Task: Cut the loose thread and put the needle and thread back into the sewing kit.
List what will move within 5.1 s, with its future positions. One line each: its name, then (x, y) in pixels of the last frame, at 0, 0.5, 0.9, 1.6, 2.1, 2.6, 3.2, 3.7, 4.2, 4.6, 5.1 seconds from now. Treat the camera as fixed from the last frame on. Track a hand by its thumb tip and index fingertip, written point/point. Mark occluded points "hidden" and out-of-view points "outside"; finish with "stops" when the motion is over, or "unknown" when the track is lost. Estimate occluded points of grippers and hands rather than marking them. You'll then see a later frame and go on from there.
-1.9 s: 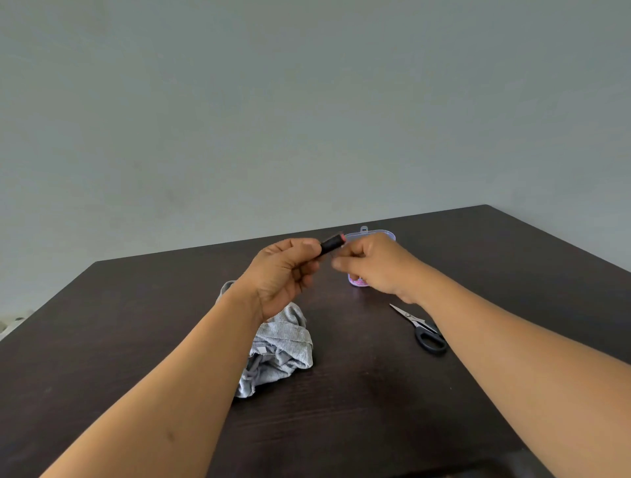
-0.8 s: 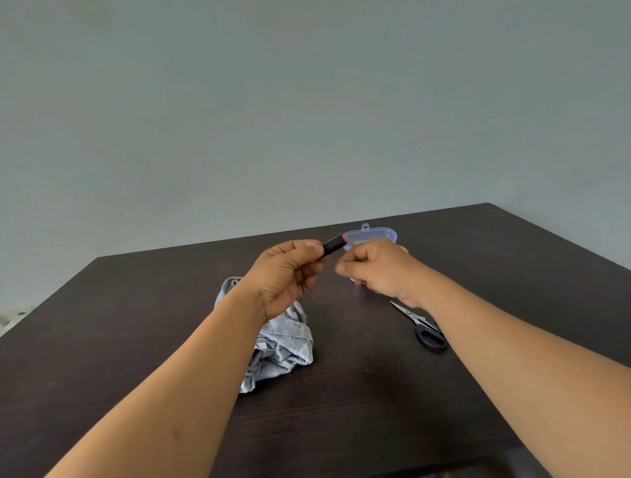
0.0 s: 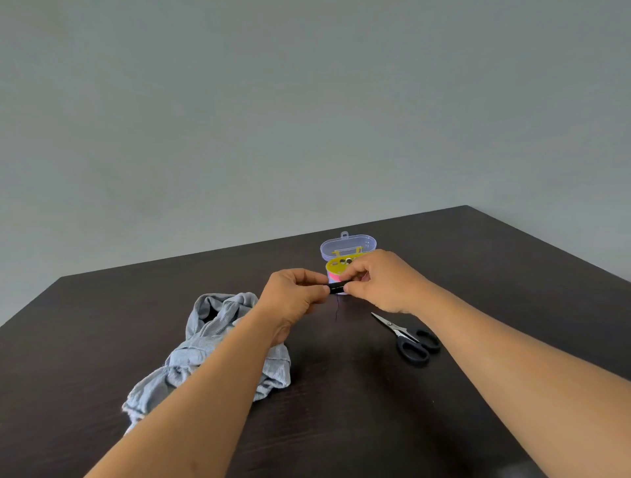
black thread spool: (336, 288) (347, 255) (349, 261) (347, 264) (348, 276) stops
plastic sewing kit box with clear lid: (351, 270) (351, 270) (351, 270) (351, 270) (356, 269) (360, 276) (365, 280) (364, 280) (362, 280) (356, 285) (356, 285)
left hand: (326, 292)/(326, 284) (333, 254)/(333, 248) (335, 255)/(334, 249) (336, 259)/(333, 255) (322, 252)/(310, 246) (327, 255)/(326, 240) (340, 284)/(340, 268) (354, 287)/(343, 270) (357, 287)/(344, 270) (352, 302)/(338, 274) (379, 346)/(362, 335)
right hand: (344, 285)/(337, 279) (358, 250)/(350, 249) (360, 255)/(352, 252) (354, 259)/(348, 257) (368, 239)/(375, 228) (384, 239)/(374, 228) (386, 277)/(379, 257) (368, 285)/(370, 259) (364, 285)/(371, 260) (379, 302)/(383, 277) (399, 360)/(410, 340)

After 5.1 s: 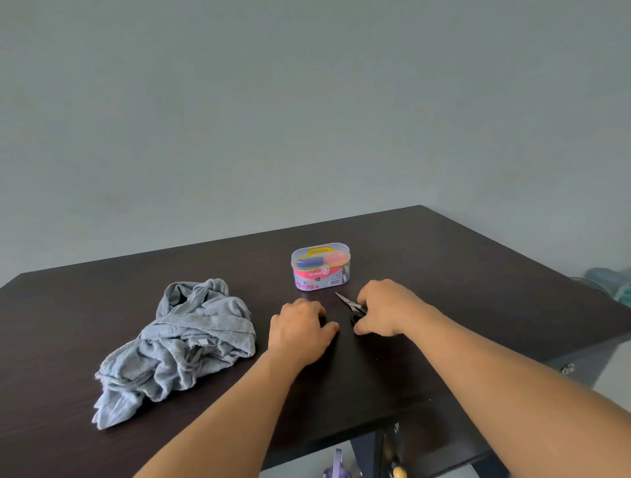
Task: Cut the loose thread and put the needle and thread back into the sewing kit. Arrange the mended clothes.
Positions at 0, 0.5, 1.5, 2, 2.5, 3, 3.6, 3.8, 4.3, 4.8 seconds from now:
black-handled scissors: (356, 309) (336, 249) (327, 248) stops
gray buttoned shirt: (181, 344) (181, 344) (181, 344) (202, 346) (201, 342) (189, 296) (170, 270) (168, 277) (205, 320) (229, 369)
left hand: (336, 320)/(322, 312) (313, 294)/(292, 272) (302, 263)/(279, 241) (176, 301)/(171, 303) (152, 333)/(159, 322) (106, 237)/(106, 239) (41, 225)/(49, 229) (15, 241)/(21, 239) (167, 324)/(172, 323) (156, 316)/(138, 304)
right hand: (352, 329)/(363, 314) (345, 266)/(333, 243) (300, 241)/(291, 226) (201, 324)/(205, 311) (213, 278)/(211, 284) (206, 251)/(199, 244) (217, 187)/(212, 190) (188, 181)/(194, 182) (153, 262)/(155, 277) (211, 296)/(212, 282)

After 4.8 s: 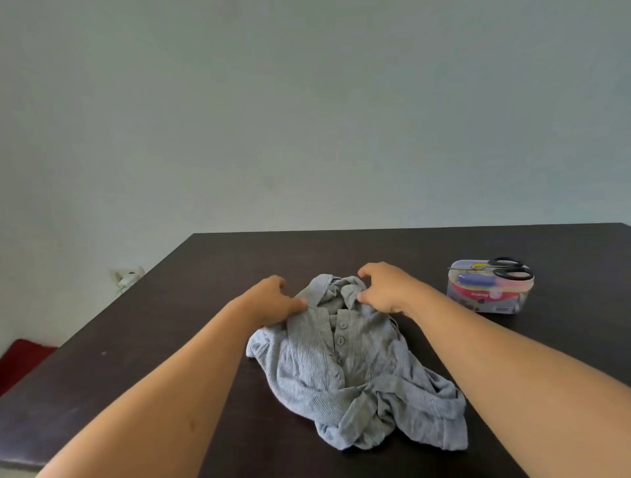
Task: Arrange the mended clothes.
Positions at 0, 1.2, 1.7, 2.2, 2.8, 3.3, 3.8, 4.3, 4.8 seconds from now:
gray buttoned shirt: (350, 365) (333, 341) (337, 329) (336, 343) (331, 331) (334, 282) (321, 239) (314, 249) (316, 241)
left hand: (307, 303)/(287, 285) (286, 262)/(311, 239) (272, 248)/(296, 241) (258, 271)/(274, 272) (275, 254)/(295, 233) (269, 189)/(270, 198) (250, 104)/(233, 128) (196, 165)/(218, 158) (242, 132)/(269, 121)
right hand: (360, 295)/(358, 279) (341, 307)/(335, 295) (346, 222)/(357, 227) (366, 223)/(365, 233) (339, 284)/(341, 274) (355, 182)/(359, 179) (366, 164)/(374, 148) (404, 156)/(363, 146) (340, 119)/(317, 124)

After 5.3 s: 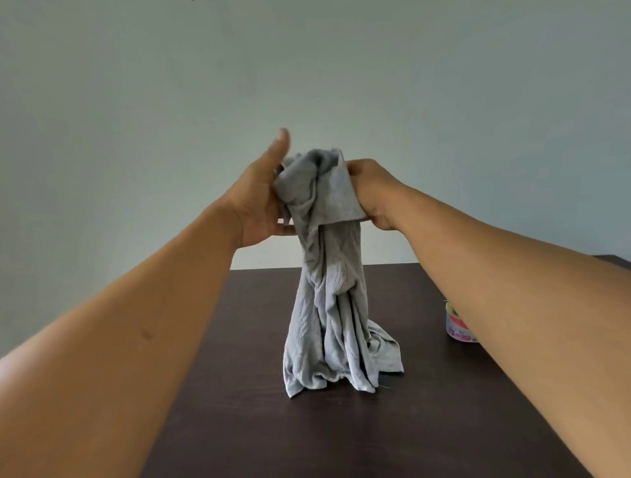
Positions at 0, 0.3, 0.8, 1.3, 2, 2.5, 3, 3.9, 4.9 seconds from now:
gray buttoned shirt: (330, 281) (331, 275) (337, 270) (345, 360) (348, 372) (343, 320) (338, 325) (345, 371) (341, 367)
left hand: (302, 147)/(324, 174) (320, 188)/(314, 186) (320, 154)/(316, 151) (325, 257)/(314, 259) (340, 334)/(320, 351) (339, 279)/(337, 279) (324, 287)/(330, 300) (336, 349)/(325, 362) (310, 300)/(307, 297)
right hand: (326, 177)/(319, 186) (324, 180)/(321, 185) (329, 267)/(311, 297) (361, 292)/(334, 328) (340, 337)/(364, 335) (334, 289)/(341, 281) (340, 329)/(341, 305) (379, 348)/(376, 352) (340, 318)/(329, 308)

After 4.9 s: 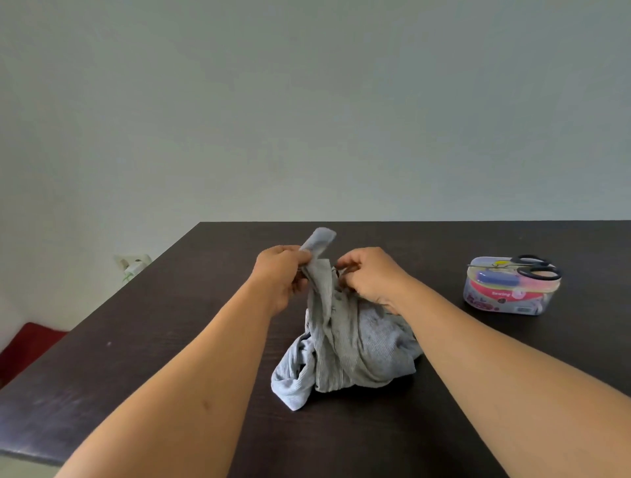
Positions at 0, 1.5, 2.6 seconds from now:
gray buttoned shirt: (343, 333) (353, 334) (321, 279)
left hand: (310, 258)/(307, 255) (333, 323)/(323, 335) (317, 273)/(305, 265)
right hand: (345, 280)/(332, 268) (370, 301)/(372, 305) (335, 267)/(341, 264)

